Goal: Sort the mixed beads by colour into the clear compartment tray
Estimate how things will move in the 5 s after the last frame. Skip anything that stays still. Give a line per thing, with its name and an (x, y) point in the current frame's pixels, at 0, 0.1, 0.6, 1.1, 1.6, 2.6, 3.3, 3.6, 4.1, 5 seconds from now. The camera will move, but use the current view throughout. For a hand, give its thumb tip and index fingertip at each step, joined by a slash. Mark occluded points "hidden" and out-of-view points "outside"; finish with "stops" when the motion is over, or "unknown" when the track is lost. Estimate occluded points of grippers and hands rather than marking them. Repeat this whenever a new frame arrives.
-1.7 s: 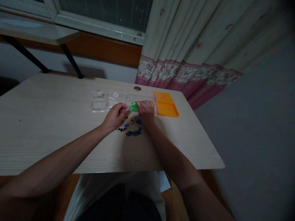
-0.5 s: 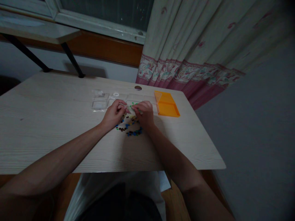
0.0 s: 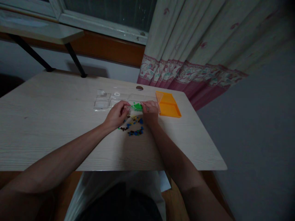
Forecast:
green bead: hidden hidden hidden hidden hidden (129, 109) (140, 105) hidden hidden hidden
left hand: (129, 109)/(130, 107) (130, 112)/(132, 110) (139, 136)/(140, 130) (139, 133)/(139, 130) (134, 115)/(132, 116) (129, 107)/(127, 112) (126, 106)/(127, 108) (130, 109)/(130, 109) (138, 130)/(139, 125) (131, 111)/(130, 113)
right hand: (142, 103)/(141, 103) (142, 104)/(141, 103) (142, 104)/(141, 104) (142, 104)/(140, 104) (140, 104)/(138, 105) (130, 112)/(130, 111) (142, 104)/(141, 105) (143, 104)/(141, 104) (143, 103)/(141, 104) (138, 105)/(136, 105)

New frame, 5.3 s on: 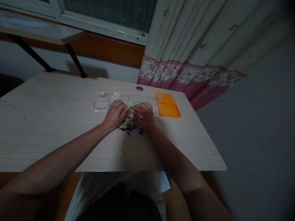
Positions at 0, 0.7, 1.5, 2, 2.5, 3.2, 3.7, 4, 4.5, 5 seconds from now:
green bead: hidden (119, 128) (119, 128) (118, 130) hidden hidden (129, 109) (129, 109) (129, 109) (139, 104)
left hand: (129, 108)/(127, 112) (128, 107)/(126, 112) (129, 117)/(126, 119) (119, 130)/(120, 128) (122, 126)/(121, 127) (126, 108)/(125, 109) (129, 108)/(128, 111) (129, 108)/(128, 111) (127, 107)/(127, 112) (121, 102)/(124, 104)
right hand: (131, 111)/(130, 109) (135, 108)/(134, 109) (142, 104)/(141, 104) (143, 104)/(141, 105) (142, 104)/(140, 105) (134, 108)/(133, 107) (130, 112)/(129, 109) (130, 112)/(129, 110) (131, 112)/(130, 111) (140, 105)/(140, 105)

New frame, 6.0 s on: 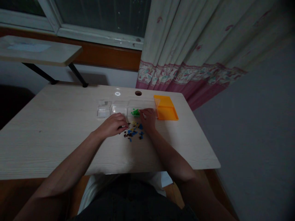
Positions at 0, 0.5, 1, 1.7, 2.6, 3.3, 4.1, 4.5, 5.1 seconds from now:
blue bead: hidden hidden hidden (129, 120) (147, 110) (146, 113) stops
left hand: (128, 128)/(128, 128) (129, 131)/(130, 130) (130, 129)/(129, 129) (128, 120)/(126, 121) (127, 119)/(126, 121) (126, 125)/(126, 126) (128, 129)/(127, 126) (129, 128)/(127, 125) (130, 125)/(128, 125)
right hand: (140, 111)/(139, 112) (139, 112)/(138, 112) (139, 112)/(138, 113) (131, 123)/(128, 118) (148, 110)/(148, 110) (150, 109)/(150, 110) (149, 110)/(148, 111) (148, 110)/(147, 111) (145, 111)/(144, 112)

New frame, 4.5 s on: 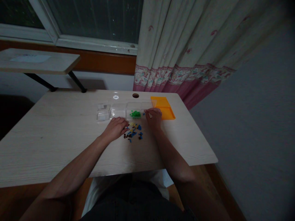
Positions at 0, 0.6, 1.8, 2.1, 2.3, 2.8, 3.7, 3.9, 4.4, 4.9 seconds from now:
blue bead: hidden hidden (128, 120) (144, 111) (147, 110) hidden hidden hidden hidden hidden
left hand: (129, 129)/(127, 127) (129, 126)/(127, 126) (126, 120)/(127, 122) (122, 119)/(120, 120) (123, 122)/(119, 123) (123, 121)/(118, 123) (122, 133)/(119, 131) (123, 132)/(119, 129) (121, 132)/(120, 130) (123, 130)/(121, 130)
right hand: (146, 111)/(145, 112) (142, 113)/(142, 114) (131, 121)/(130, 121) (144, 111)/(144, 111) (148, 109)/(148, 110) (148, 110)/(148, 112) stops

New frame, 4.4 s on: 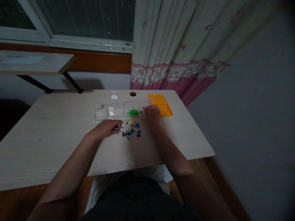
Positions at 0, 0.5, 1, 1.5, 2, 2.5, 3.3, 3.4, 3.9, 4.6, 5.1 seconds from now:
blue bead: hidden hidden (127, 122) (127, 120) (127, 120) (138, 110) (143, 112) stops
left hand: (119, 131)/(119, 129) (121, 129)/(120, 129) (125, 123)/(123, 125) (125, 122)/(123, 124) (126, 121)/(124, 124) (121, 118)/(121, 120) (120, 119)/(119, 120) (120, 120)/(119, 121) (119, 124)/(122, 123) stops
right hand: (144, 107)/(144, 110) (144, 107)/(144, 109) (132, 118)/(130, 117) (126, 124)/(124, 121) (126, 123)/(125, 121) (139, 111)/(137, 109) (147, 107)/(145, 106) stops

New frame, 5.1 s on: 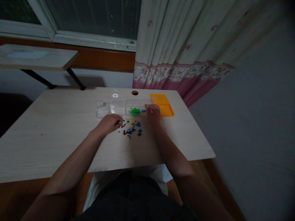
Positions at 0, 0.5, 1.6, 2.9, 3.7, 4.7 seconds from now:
left hand: (119, 124)/(122, 123) (122, 124)/(123, 124) (117, 124)/(119, 123) (122, 124)/(121, 123) (122, 116)/(122, 120) (124, 117)/(123, 121)
right hand: (148, 106)/(144, 106) (147, 106)/(144, 106) (146, 107)/(143, 107) (145, 107)/(142, 108) (128, 120)/(127, 117) (126, 121)/(125, 119)

